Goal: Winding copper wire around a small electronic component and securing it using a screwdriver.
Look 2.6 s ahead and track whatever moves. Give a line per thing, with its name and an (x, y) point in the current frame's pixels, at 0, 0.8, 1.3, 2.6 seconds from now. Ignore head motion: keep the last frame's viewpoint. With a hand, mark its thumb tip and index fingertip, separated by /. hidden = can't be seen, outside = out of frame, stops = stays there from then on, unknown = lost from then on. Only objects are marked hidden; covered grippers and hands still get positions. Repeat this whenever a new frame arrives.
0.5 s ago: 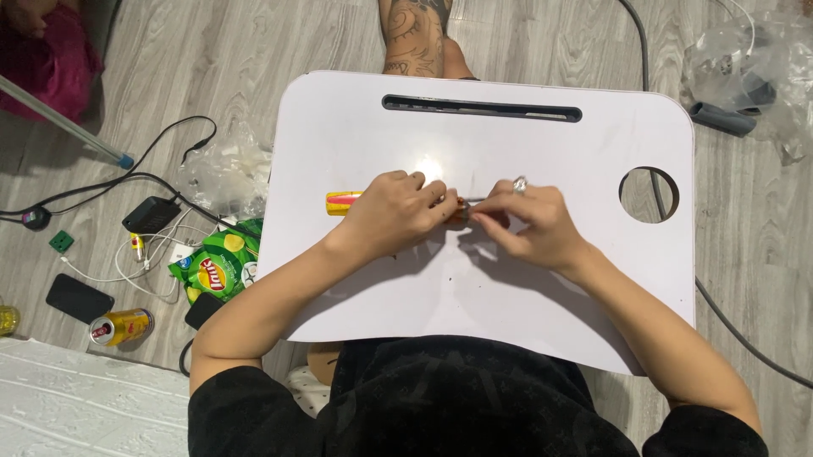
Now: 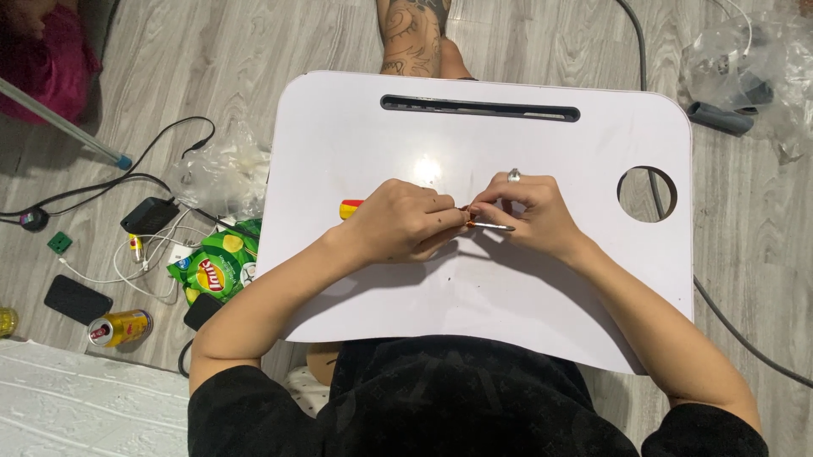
yellow and red screwdriver: (404, 215) (384, 204) (443, 190) (419, 203)
orange metallic pen-shaped tool: hidden (473, 240) (492, 259) (506, 242)
small copper wire coil: (466, 215) (463, 194) (461, 188) (479, 199)
left hand: (463, 219)/(457, 221) (442, 194)/(447, 191) (455, 188)/(465, 178) (480, 206)/(476, 200)
right hand: (475, 206)/(474, 206) (477, 200)/(477, 200) (471, 208)/(461, 206) (482, 191)/(469, 182)

